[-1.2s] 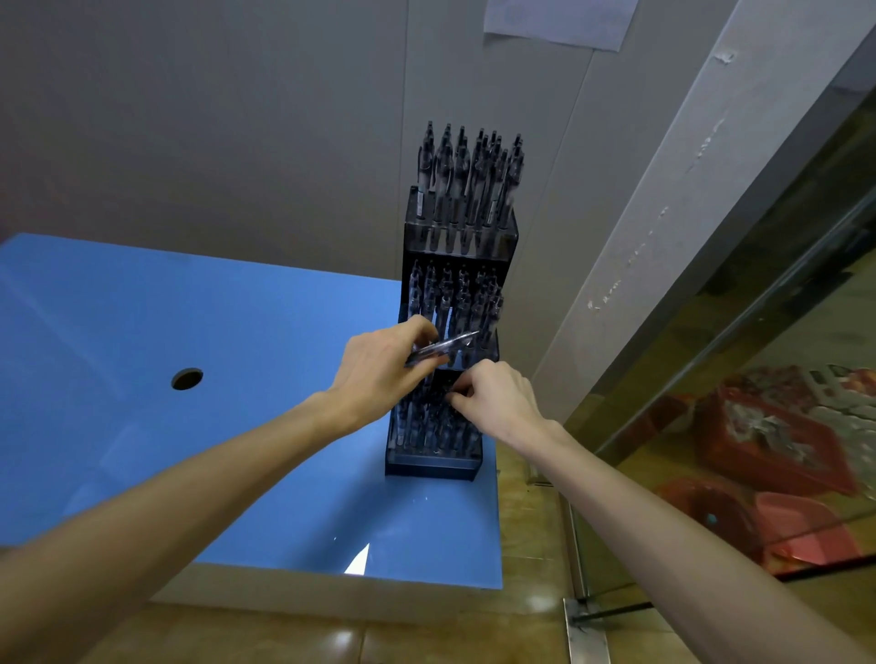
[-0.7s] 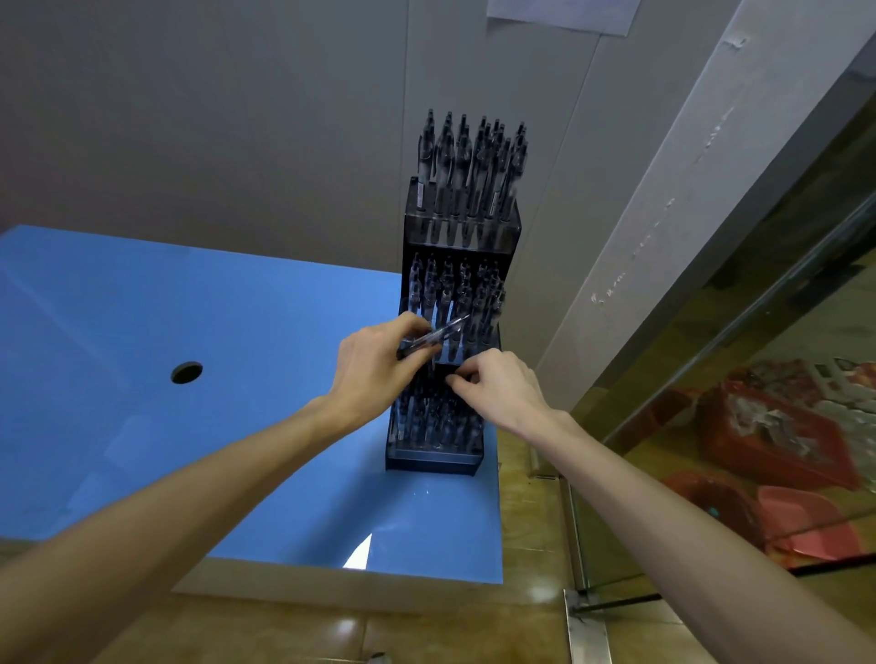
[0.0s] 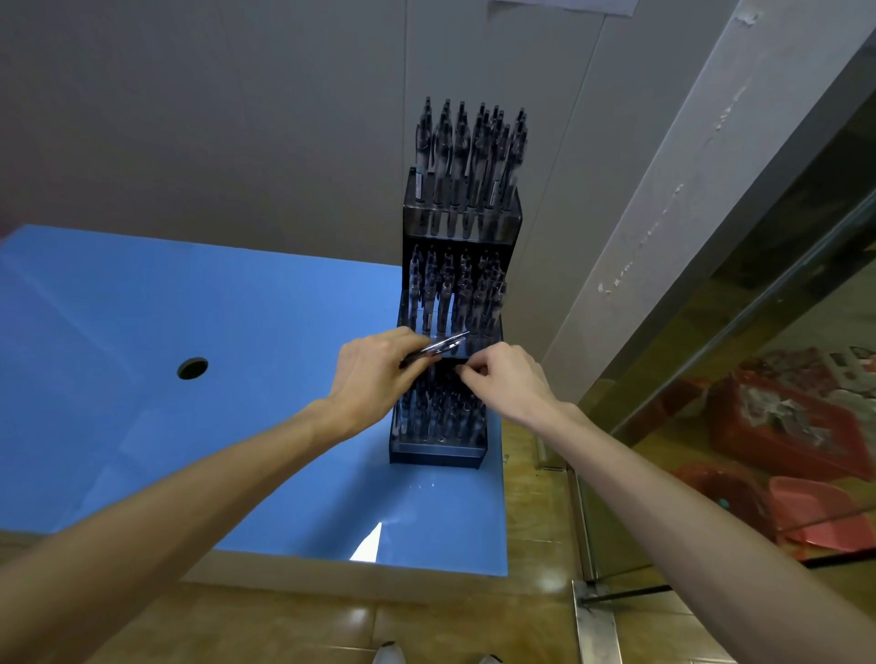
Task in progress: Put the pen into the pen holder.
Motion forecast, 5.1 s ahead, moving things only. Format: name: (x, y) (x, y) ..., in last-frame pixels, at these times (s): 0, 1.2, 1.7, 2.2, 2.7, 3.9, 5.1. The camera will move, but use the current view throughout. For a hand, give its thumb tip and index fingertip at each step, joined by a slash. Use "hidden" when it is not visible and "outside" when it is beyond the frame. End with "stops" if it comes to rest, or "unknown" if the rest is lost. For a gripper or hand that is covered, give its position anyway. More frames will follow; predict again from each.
black and clear pen: (437, 346) (463, 345) (482, 369) (470, 379) (472, 388) hidden hidden
left hand: (431, 350)/(434, 348) (459, 358)/(446, 352) (442, 375)/(446, 368) (436, 384)/(440, 371) (433, 393)/(440, 372) (439, 369)/(440, 365) (383, 359)/(392, 364)
right hand: (460, 364)/(470, 388) (486, 329)/(481, 336) (498, 341)/(500, 335) (479, 350)/(477, 346) (477, 351)/(477, 350) (489, 353)/(488, 360) (482, 355)/(481, 373)

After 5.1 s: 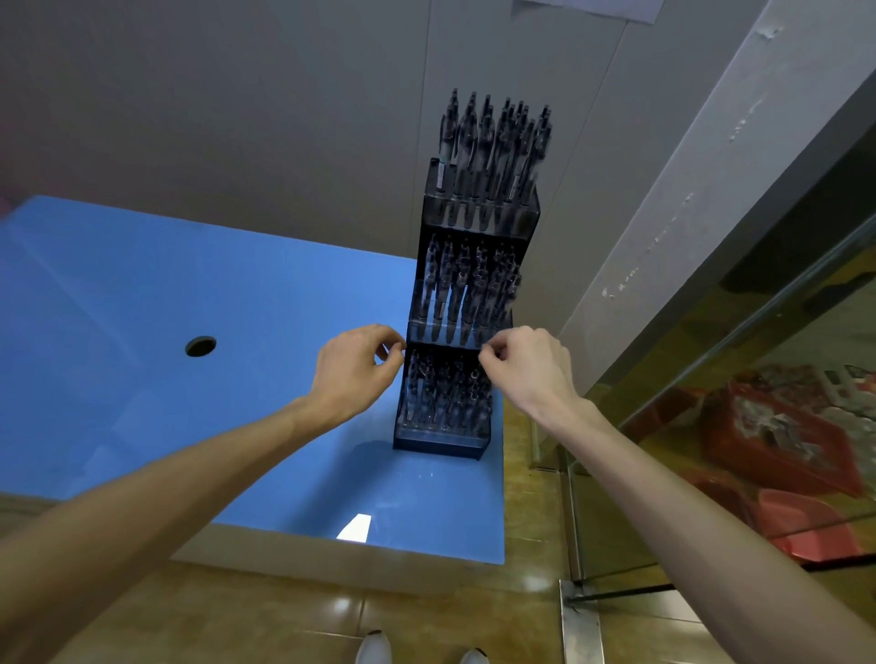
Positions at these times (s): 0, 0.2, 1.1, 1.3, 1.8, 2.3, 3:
left hand: (395, 345)/(403, 350) (393, 345)/(401, 350) (402, 355)/(410, 359) (402, 356)/(412, 360) (423, 362)/(407, 375) (429, 369)/(416, 377) (435, 374)/(409, 381)
right hand: (492, 346)/(490, 364) (436, 344)/(437, 340) (453, 336)/(457, 344) (450, 346)/(457, 360) (465, 354)/(463, 354) (449, 363)/(451, 360) (474, 425)/(488, 364)

